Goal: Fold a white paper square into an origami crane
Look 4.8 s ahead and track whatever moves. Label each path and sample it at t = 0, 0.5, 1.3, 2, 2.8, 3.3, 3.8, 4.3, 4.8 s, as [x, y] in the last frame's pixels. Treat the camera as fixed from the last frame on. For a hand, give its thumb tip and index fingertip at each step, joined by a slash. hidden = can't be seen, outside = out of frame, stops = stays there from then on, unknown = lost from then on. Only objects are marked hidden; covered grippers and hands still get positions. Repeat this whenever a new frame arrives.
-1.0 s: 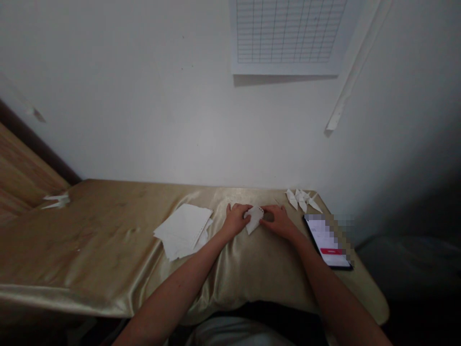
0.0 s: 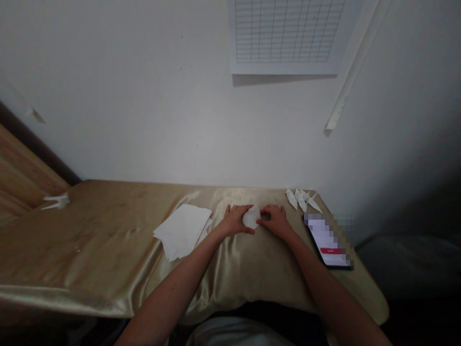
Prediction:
left hand: [254, 235]/[253, 207] [253, 235]/[254, 207] [255, 232]/[253, 208] [251, 209]/[254, 207] [254, 214]/[253, 211] [252, 210]/[254, 211] [252, 210]/[253, 210] [251, 208]/[253, 207] [248, 204]/[251, 203]

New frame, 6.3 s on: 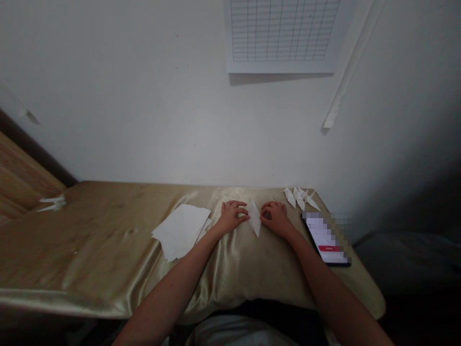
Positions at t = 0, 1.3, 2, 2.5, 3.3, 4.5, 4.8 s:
white paper being folded: [255, 219] [255, 219] [255, 221] [257, 226] [254, 230] [252, 220] [252, 222]
right hand: [262, 217]/[261, 217] [250, 222]/[258, 215] [257, 217]/[258, 215] [258, 212]/[257, 213] [257, 211]/[257, 212] [258, 218]/[259, 215] [257, 218]/[256, 217]

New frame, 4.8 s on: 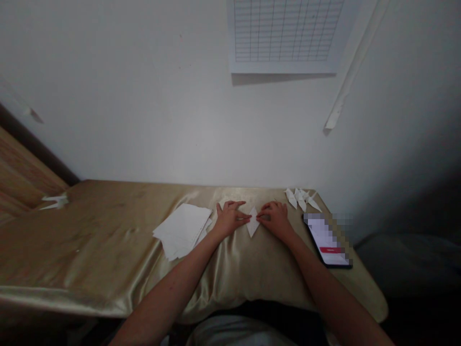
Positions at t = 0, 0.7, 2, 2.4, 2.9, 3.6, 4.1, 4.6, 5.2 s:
white paper being folded: [253, 222] [253, 221] [253, 223] [252, 222] [252, 223] [254, 222] [254, 221] [256, 218] [265, 211]
left hand: [249, 220]/[251, 218] [249, 219]/[253, 208] [249, 227]/[249, 219] [251, 236]/[249, 219] [254, 242]/[250, 217] [251, 229]/[248, 220] [252, 228]/[247, 220] [252, 225]/[246, 214] [247, 218]/[244, 207]
right hand: [258, 218]/[257, 218] [259, 220]/[255, 208] [257, 224]/[257, 221] [256, 232]/[258, 220] [254, 239]/[257, 218] [259, 224]/[259, 217] [260, 220]/[261, 220] [262, 216]/[262, 215] [264, 211]/[262, 211]

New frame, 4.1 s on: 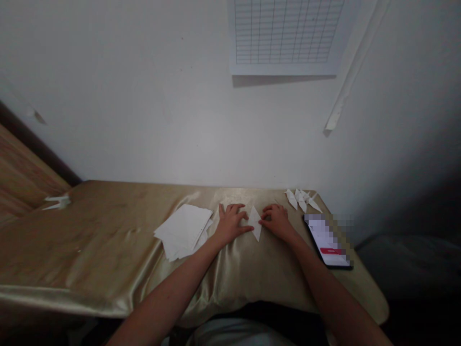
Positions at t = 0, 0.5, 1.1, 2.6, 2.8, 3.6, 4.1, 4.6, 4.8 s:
white paper being folded: [255, 222] [256, 219] [265, 212] [259, 222] stops
left hand: [252, 229]/[247, 221] [252, 226]/[247, 215] [248, 219]/[245, 208] [254, 225]/[255, 221] [254, 225]/[255, 221] [255, 223]/[256, 221] [254, 227]/[255, 225] [253, 228]/[256, 221] [253, 227]/[256, 221]
right hand: [261, 221]/[261, 221] [262, 217]/[263, 216] [265, 212]/[263, 212] [263, 223]/[258, 218] stops

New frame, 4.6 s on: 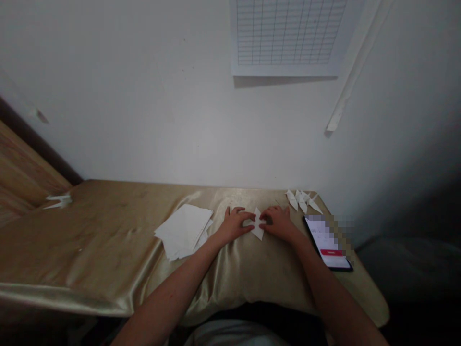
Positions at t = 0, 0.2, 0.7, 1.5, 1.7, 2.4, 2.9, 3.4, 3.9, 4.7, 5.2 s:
right hand: [261, 225]/[261, 221] [261, 224]/[261, 223] [266, 227]/[263, 227] [268, 232]/[265, 233] [267, 232]/[265, 233] [262, 234]/[264, 230] [265, 224]/[261, 222] [264, 224]/[260, 223] [261, 219]/[261, 221] stops

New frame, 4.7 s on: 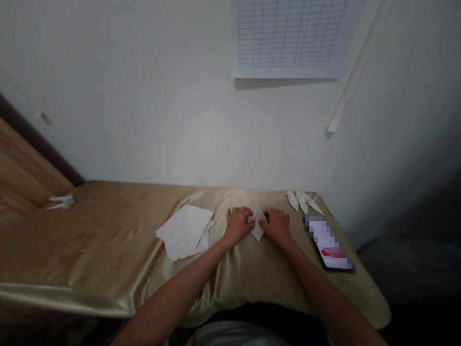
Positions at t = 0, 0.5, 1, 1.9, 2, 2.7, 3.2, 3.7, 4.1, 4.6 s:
left hand: [253, 222]/[253, 216] [252, 224]/[254, 217] [253, 222]/[254, 218] [250, 223]/[253, 217] [250, 223]/[253, 217] [255, 231]/[254, 220] [258, 242]/[254, 218] [258, 242]/[254, 217] [258, 242]/[255, 218] [258, 223]/[255, 216]

